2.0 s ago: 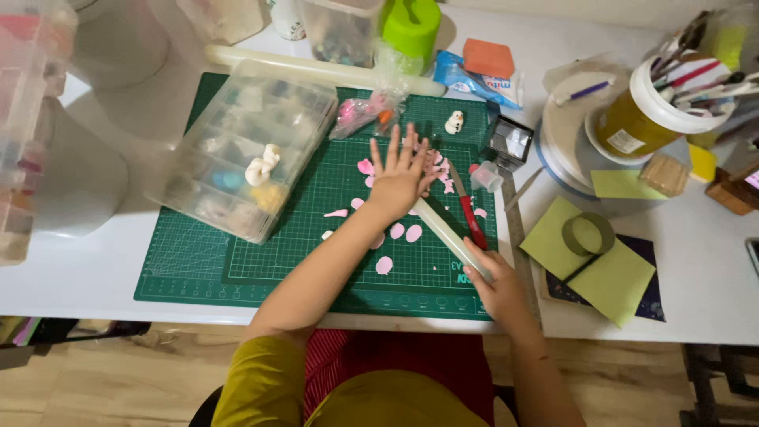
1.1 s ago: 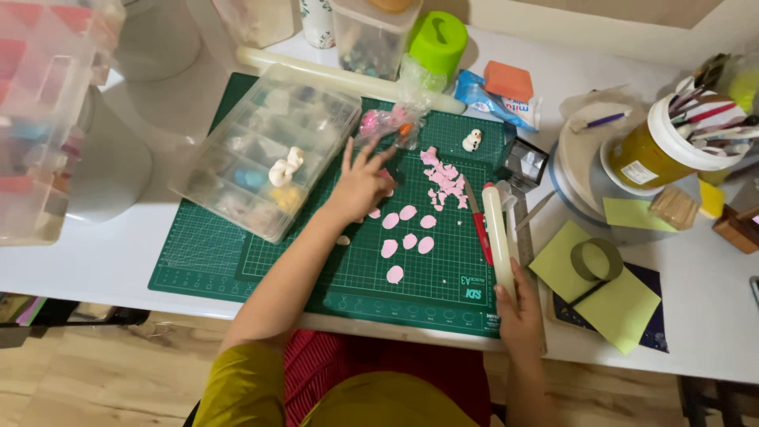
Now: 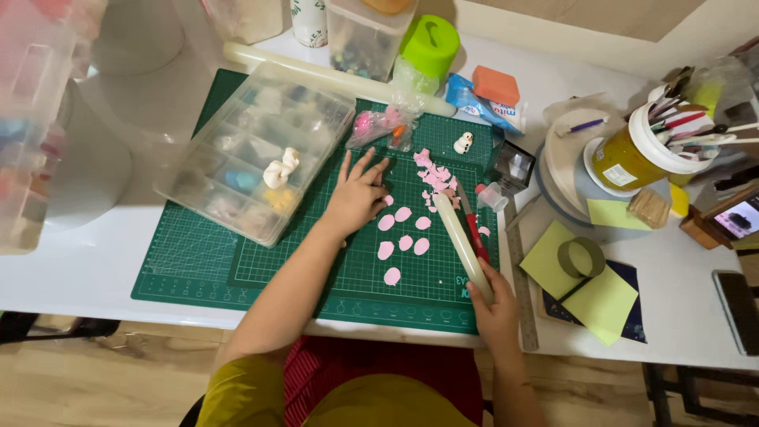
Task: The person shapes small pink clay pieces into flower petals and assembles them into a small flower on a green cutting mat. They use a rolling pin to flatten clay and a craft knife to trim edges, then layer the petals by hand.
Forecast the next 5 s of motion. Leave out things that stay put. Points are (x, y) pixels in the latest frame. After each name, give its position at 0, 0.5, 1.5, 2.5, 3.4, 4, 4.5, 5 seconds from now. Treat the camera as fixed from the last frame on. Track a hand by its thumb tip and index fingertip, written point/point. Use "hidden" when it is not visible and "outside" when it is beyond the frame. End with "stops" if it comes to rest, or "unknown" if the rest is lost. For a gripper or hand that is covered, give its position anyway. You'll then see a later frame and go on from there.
short white rolling pin: (463, 247) (409, 229) (422, 230) (420, 232) (418, 225) (461, 238) (425, 225) (467, 248)
pink clay petal: hidden hidden hidden hidden hidden (439, 187) (397, 187) (367, 183)
left hand: (384, 207)/(388, 195) (385, 192)/(393, 179) (379, 205)/(396, 182) (373, 211)/(395, 190) (373, 217)/(394, 190) (395, 200)/(407, 179) (393, 194)/(394, 181) (368, 186)/(369, 185)
right hand: (468, 285)/(480, 260) (431, 265)/(432, 237) (435, 260)/(433, 231) (429, 267)/(425, 238) (429, 269)/(422, 245) (476, 275)/(468, 256) (442, 271)/(438, 246) (477, 287)/(488, 265)

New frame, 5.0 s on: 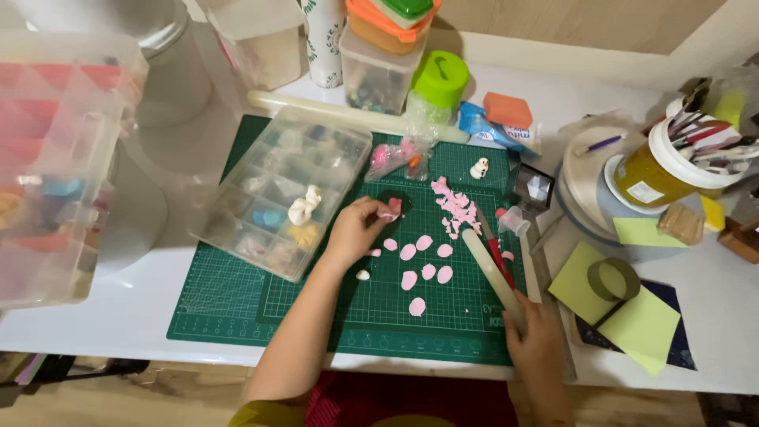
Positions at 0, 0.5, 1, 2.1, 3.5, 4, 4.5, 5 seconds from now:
short white rolling pin: (493, 278) (520, 294) stops
pink clay flower bud: (375, 253) (375, 253) (375, 253) (375, 253) (411, 231) (413, 227) (412, 218) (420, 214)
pink clay petal: (388, 215) (415, 235) (430, 228) (440, 227) (419, 232) (418, 227) hidden hidden
left hand: (389, 218)/(391, 217) (408, 235)/(413, 225) (377, 253)/(374, 239) (407, 236)/(407, 231) (416, 243)/(415, 200) (418, 236)/(415, 205) (418, 225)/(412, 201) (428, 219)/(424, 209)
right hand: (506, 315)/(516, 291) (421, 250)/(430, 226) (428, 235)/(436, 233) (443, 229)/(438, 223) (421, 234)/(416, 229) (426, 232)/(419, 220) (420, 232)/(423, 207) (426, 229)/(439, 200)

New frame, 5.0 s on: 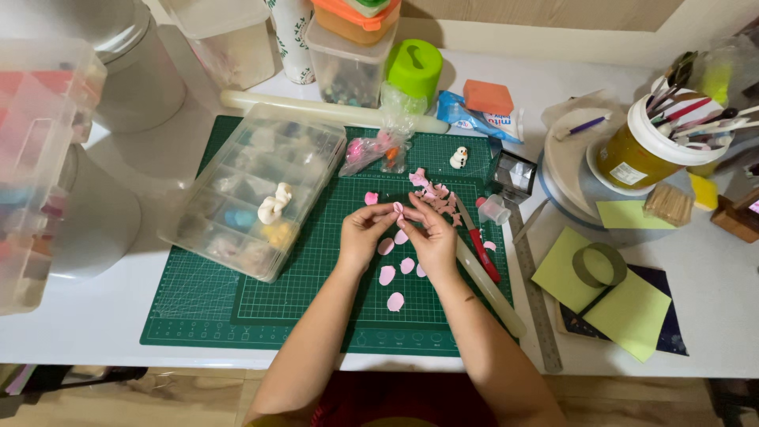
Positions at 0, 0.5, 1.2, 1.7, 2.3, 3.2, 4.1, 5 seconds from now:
pink clay flower bud: (398, 209) (393, 206) (379, 203) (384, 204) (400, 218) stops
pink clay petal: (401, 236) (401, 236) (401, 236) (400, 238) (417, 212) (404, 212) (397, 211) (409, 208)
left hand: (401, 212)/(397, 202) (395, 211)/(396, 202) (376, 201)/(384, 197) (383, 206)/(388, 199) (402, 220)/(401, 212) stops
right hand: (399, 223)/(411, 193) (398, 223)/(405, 195) (403, 240)/(398, 229) (404, 238)/(403, 229) (422, 212)/(419, 205) (407, 216)/(405, 211) (402, 219)/(398, 211) (418, 212)/(414, 205)

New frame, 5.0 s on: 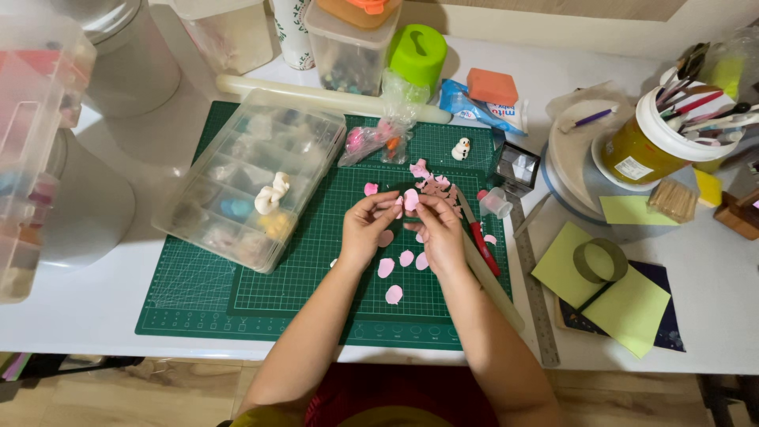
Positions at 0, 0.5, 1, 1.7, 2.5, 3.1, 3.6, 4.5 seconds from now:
pink clay petal: (410, 199) (402, 202) (414, 201) (397, 203) (394, 199) hidden hidden hidden
left hand: (400, 208)/(396, 192) (402, 210)/(399, 195) (406, 213)/(403, 201) (399, 207)/(394, 197) (400, 207)/(394, 197) (402, 211)/(399, 194) (407, 215)/(411, 203) (402, 212)/(407, 202)
right hand: (419, 204)/(416, 197) (409, 210)/(406, 205) (418, 205)/(418, 200) (406, 213)/(400, 204) (402, 218)/(400, 198) (421, 208)/(412, 201) (418, 204)/(414, 211) (407, 211)/(411, 206)

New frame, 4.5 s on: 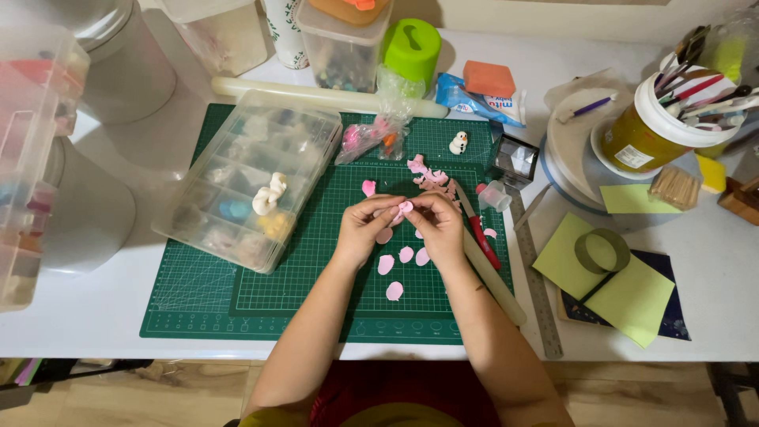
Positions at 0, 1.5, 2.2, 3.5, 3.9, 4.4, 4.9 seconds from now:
pink clay flower bud: (403, 210) (387, 195) (385, 201) (407, 203) (398, 200) (391, 199) (383, 194)
pink clay petal: (419, 234) (420, 232) (419, 208) (410, 201) (400, 198) hidden hidden
left hand: (399, 209)/(403, 198) (385, 200)/(387, 190) (388, 206)/(387, 193) (409, 211)/(408, 196) (398, 206)/(395, 196) (399, 202)/(392, 196) (392, 202)/(384, 191)
right hand: (404, 207)/(408, 202) (421, 233)/(420, 229) (421, 206)/(418, 196) (416, 201)/(417, 192) (409, 206)/(415, 181) (410, 218)/(415, 184) (404, 230)/(409, 187)

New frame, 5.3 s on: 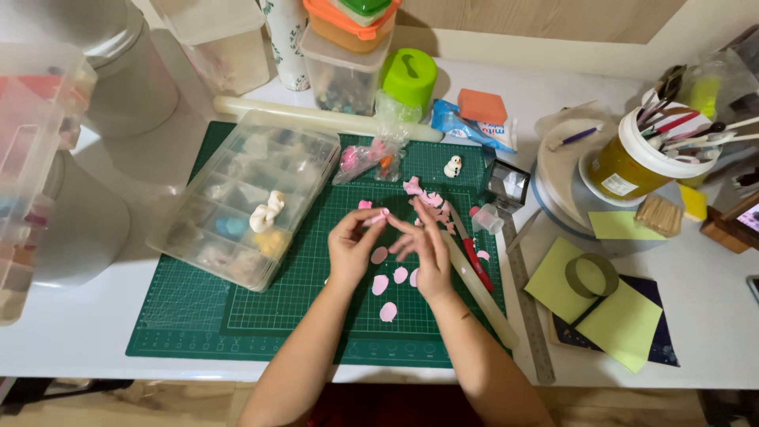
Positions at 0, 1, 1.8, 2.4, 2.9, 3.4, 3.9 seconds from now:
pink clay flower bud: (378, 217) (388, 220) (387, 221) (364, 210) (389, 219) (388, 218) (398, 223)
pink clay petal: (378, 255) (378, 255) (378, 255) (380, 255) (383, 251) (416, 219) (407, 220)
left hand: (389, 222)/(386, 213) (388, 221)/(385, 212) (396, 227)/(389, 221) (370, 212)/(368, 206) (386, 223)/(394, 210) (392, 224)/(392, 211) (399, 229)/(399, 216)
right hand: (420, 236)/(418, 200) (389, 234)/(399, 227) (408, 234)/(397, 215) (383, 260)/(382, 249) (389, 253)/(390, 249) (417, 219)/(419, 213) (410, 224)/(414, 219)

